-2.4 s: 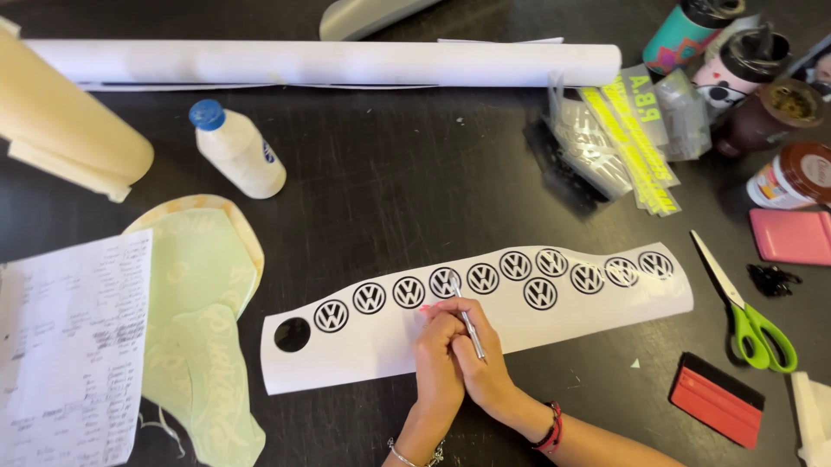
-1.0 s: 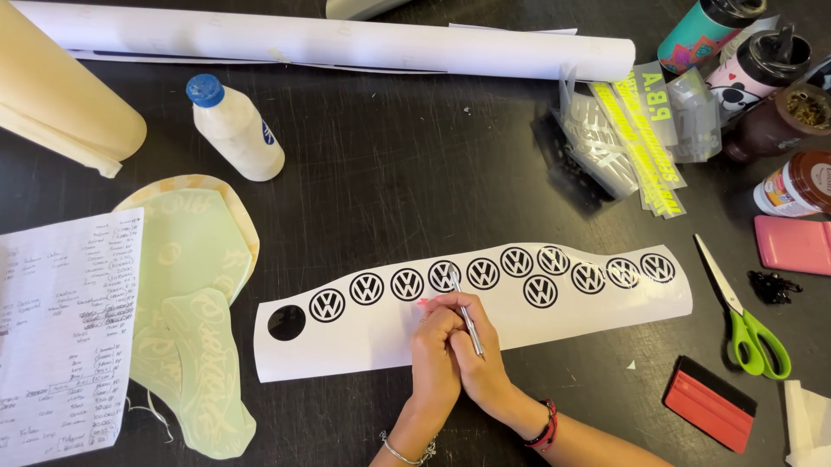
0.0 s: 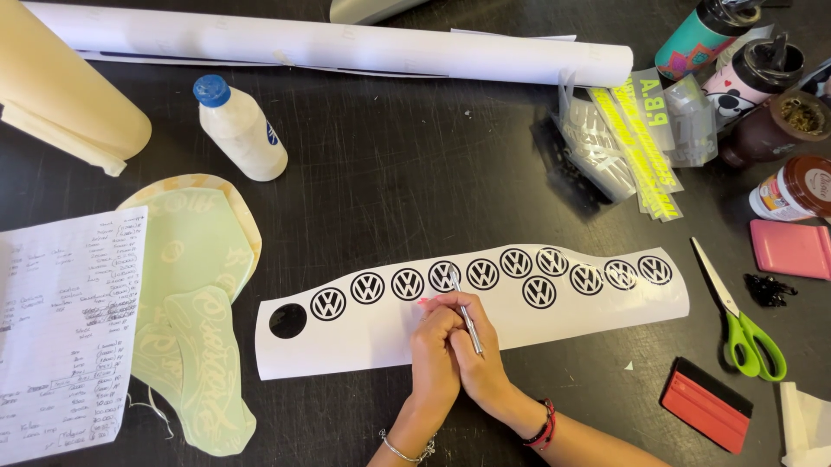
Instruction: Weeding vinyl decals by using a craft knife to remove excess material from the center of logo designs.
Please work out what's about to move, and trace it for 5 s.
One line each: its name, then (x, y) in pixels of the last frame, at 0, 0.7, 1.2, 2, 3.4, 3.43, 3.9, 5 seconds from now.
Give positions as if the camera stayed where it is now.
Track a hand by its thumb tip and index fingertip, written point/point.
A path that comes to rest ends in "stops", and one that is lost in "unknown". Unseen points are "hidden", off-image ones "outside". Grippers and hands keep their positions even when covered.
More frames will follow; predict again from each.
silver craft knife: (469, 323) (467, 323) (466, 323) (480, 326) hidden hidden hidden (483, 336)
left hand: (452, 332)/(454, 345) (450, 332)/(454, 345) (452, 330)/(456, 344) (391, 299)/(398, 256) (484, 333)/(501, 298) (484, 331)/(501, 298) (479, 335)/(500, 301) (471, 360)/(501, 300)
right hand: (456, 332)/(433, 305) (454, 332)/(431, 306) (452, 329)/(434, 305) (458, 314)/(454, 285) (455, 389)/(450, 363) (455, 389)/(451, 363) (489, 388)/(483, 363) (428, 337)/(424, 309)

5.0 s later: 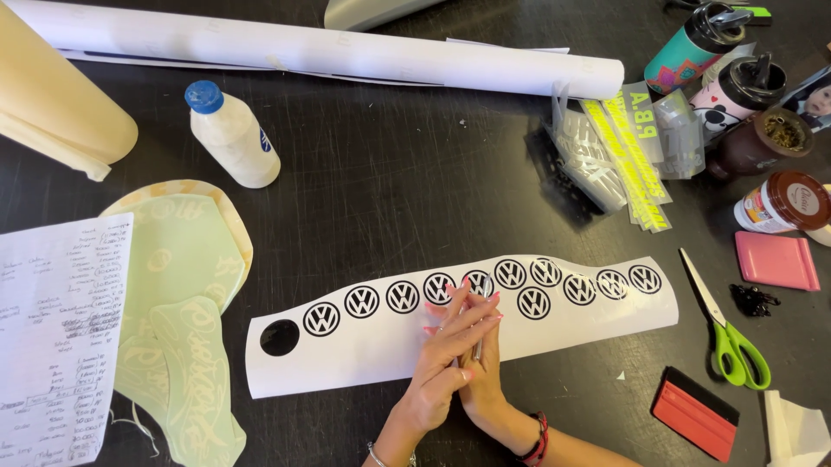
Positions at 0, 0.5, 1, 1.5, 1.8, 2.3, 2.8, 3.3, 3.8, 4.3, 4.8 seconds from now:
silver craft knife: (478, 348) (473, 335) (471, 339) (556, 325) (639, 322) (701, 317) (729, 285) (634, 329) (554, 367) (533, 358) (522, 417)
white sheet of black VW logo decals: (469, 322) (469, 322) (469, 322) (469, 322) (459, 327) (457, 343) (465, 371) (437, 273) (466, 290) (468, 304) (468, 304)
left hand: (469, 376)/(500, 316) (433, 316)/(461, 300) outside (276, 415)/(313, 393) (363, 387)/(331, 322) (365, 420)/(335, 356) outside/(307, 430) (476, 428)/(456, 387) (482, 386)/(463, 326) (474, 380)/(463, 343) (469, 386)/(462, 342)
right hand: (423, 348)/(419, 320) (456, 314)/(461, 292) (455, 324)/(456, 300) (540, 316)/(539, 289) (612, 304)/(624, 288) (661, 290)/(691, 300) (672, 275)/(716, 284) (560, 226)/(552, 203) (518, 346)/(522, 349) (508, 345)/(506, 344) (498, 396)/(504, 401)

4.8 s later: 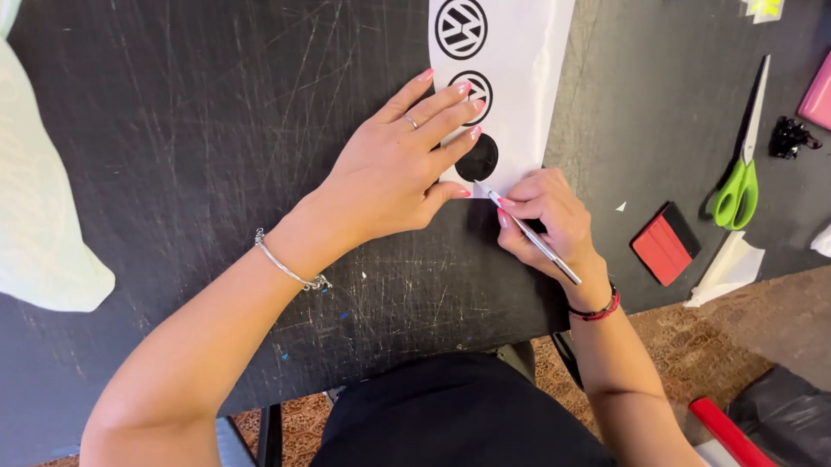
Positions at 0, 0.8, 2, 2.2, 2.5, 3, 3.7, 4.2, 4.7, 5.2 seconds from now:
left hand: (470, 190)/(472, 134) (476, 188)/(476, 132) (475, 159)/(470, 165) (483, 175)/(465, 167) (482, 160)/(472, 164) (479, 159)/(475, 163) (488, 157)/(478, 168) (480, 168)/(472, 175) stops

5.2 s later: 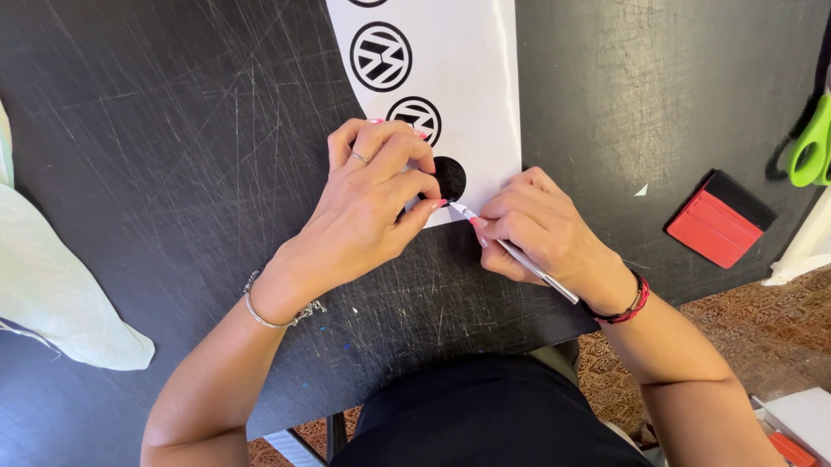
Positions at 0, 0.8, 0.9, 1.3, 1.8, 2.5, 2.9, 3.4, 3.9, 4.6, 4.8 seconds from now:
silver craft knife: (515, 253) (516, 254) (516, 254) (516, 253) (528, 245) (524, 240) (531, 241) stops
left hand: (441, 193)/(427, 201) (435, 176)/(426, 183) (432, 175)/(424, 185) (428, 175)/(417, 188) (425, 177)/(416, 192) (469, 213)/(429, 188) (439, 172)/(425, 186) (448, 178)/(429, 190) (451, 181)/(430, 191) (452, 183)/(430, 193) (458, 189)/(433, 193)
right hand: (478, 221)/(494, 237) (478, 219)/(496, 235) (477, 219)/(493, 234) (477, 218)/(492, 233) (500, 208)/(506, 222) (492, 210)/(498, 216) (497, 209)/(503, 217) stops

